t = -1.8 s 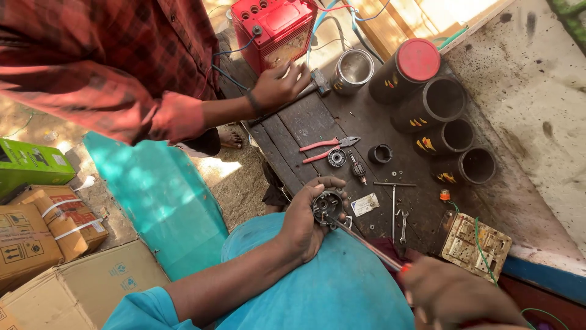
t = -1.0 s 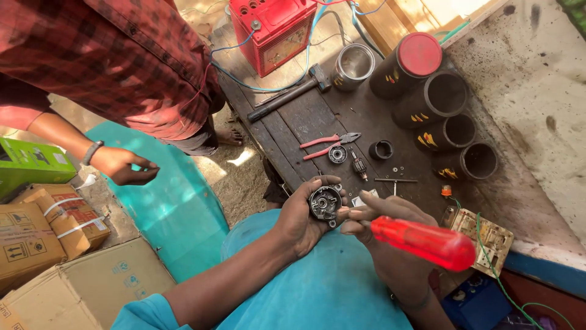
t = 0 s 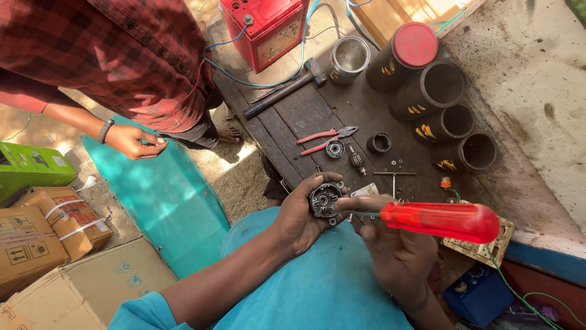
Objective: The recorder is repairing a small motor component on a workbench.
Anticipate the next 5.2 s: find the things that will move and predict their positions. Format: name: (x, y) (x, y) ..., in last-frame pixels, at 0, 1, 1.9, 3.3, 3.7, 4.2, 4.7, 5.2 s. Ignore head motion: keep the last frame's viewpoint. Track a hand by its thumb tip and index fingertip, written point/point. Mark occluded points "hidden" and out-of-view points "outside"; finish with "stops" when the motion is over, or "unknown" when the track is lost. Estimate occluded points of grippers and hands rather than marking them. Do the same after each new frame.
long red-handled screwdriver: (398, 216) (395, 212) (410, 213) (428, 223) (427, 224) (436, 223) stops
left hand: (318, 177)/(336, 177) (318, 176)/(336, 177) (321, 177)/(338, 178) (330, 180)/(347, 184) stops
right hand: (362, 220)/(366, 192) (367, 212)/(369, 190) (370, 216)/(380, 185) (389, 218)/(399, 198) (387, 217)/(399, 199) (393, 216)/(405, 197) (397, 212)/(412, 194) (397, 211)/(410, 194)

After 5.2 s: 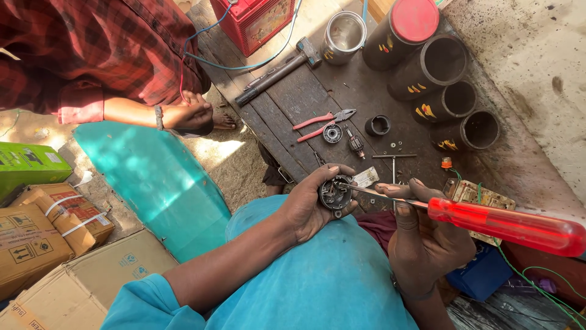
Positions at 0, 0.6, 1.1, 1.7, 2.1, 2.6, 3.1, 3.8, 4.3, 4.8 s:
long red-handled screwdriver: (443, 210) (440, 190) (435, 185) (429, 179) (429, 181) (419, 184) (414, 187) (423, 196) (421, 199) (432, 195)
left hand: (334, 168)/(350, 172) (334, 174)/(349, 172) (332, 176)/(349, 172) (332, 176)/(350, 172) (328, 167)/(349, 173) (331, 182)/(348, 173) stops
right hand: (402, 200)/(416, 183) (396, 187)/(411, 167) (395, 185)/(406, 159) (392, 180)/(403, 160) (391, 179)/(403, 164) (379, 178)/(394, 171) (376, 184)/(385, 175) (379, 186)/(381, 180) (377, 187)/(384, 185) (385, 185)/(390, 182)

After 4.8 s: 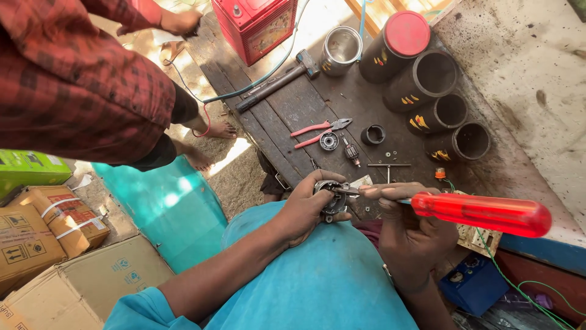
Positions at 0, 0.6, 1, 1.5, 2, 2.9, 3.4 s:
round metal motor end cap: (331, 198) (321, 192) (317, 189) (314, 185) (316, 189) (323, 192) (317, 187)
long red-handled screwdriver: (428, 204) (438, 226) (415, 254) (399, 265) (396, 263) (391, 266) (445, 233)
left hand: (333, 192)/(343, 180) (311, 170)/(335, 168) (307, 159)/(333, 173) (306, 163)/(330, 168) (309, 163)/(332, 176) (323, 170)/(336, 181) (303, 158)/(333, 159)
right hand: (383, 193)/(388, 190) (496, 268)/(494, 219) (435, 290)/(436, 256) (416, 279)/(406, 261) (408, 273)/(398, 264) (406, 273)/(398, 251) (398, 255)/(416, 243)

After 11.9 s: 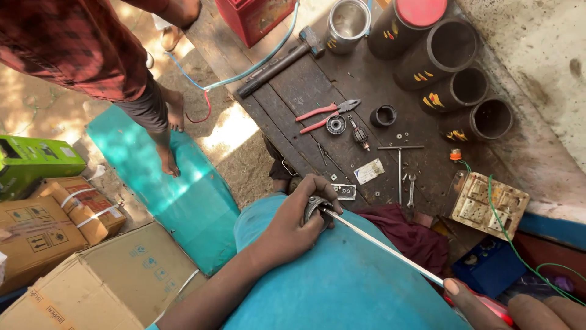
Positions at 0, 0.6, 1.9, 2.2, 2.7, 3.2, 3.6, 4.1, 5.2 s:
round metal motor end cap: (317, 211) (316, 220) (309, 227) (347, 256) (372, 276) (367, 273) (375, 269) (368, 268) (355, 237)
long red-handled screwdriver: hidden (418, 275) (401, 220) (401, 191) stops
left hand: (319, 215)/(332, 195) (314, 226)/(329, 206) (290, 196)/(327, 176) (334, 201)/(383, 203) (339, 214)/(406, 239) (334, 229)/(394, 230) (352, 211)/(390, 218) (347, 208)/(391, 222) (368, 240)/(367, 216)

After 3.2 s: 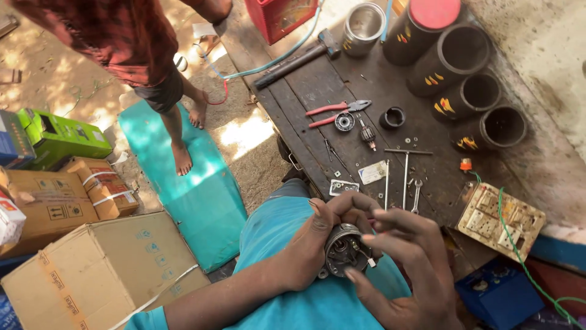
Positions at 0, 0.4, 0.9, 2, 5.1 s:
round metal motor end cap: (346, 252) (356, 254) (351, 254) (342, 225) (357, 234)
long red-handled screwdriver: (386, 191) (386, 191) (386, 191) (386, 191) (454, 280)
left hand: (315, 202)/(378, 218) (338, 195)/(378, 212) (335, 193)/(379, 215) (354, 228)/(356, 207) (373, 236)/(375, 223)
right hand: (349, 273)/(368, 235) (346, 266)/(350, 200) (344, 262)/(349, 217) (383, 242)/(387, 238) outside

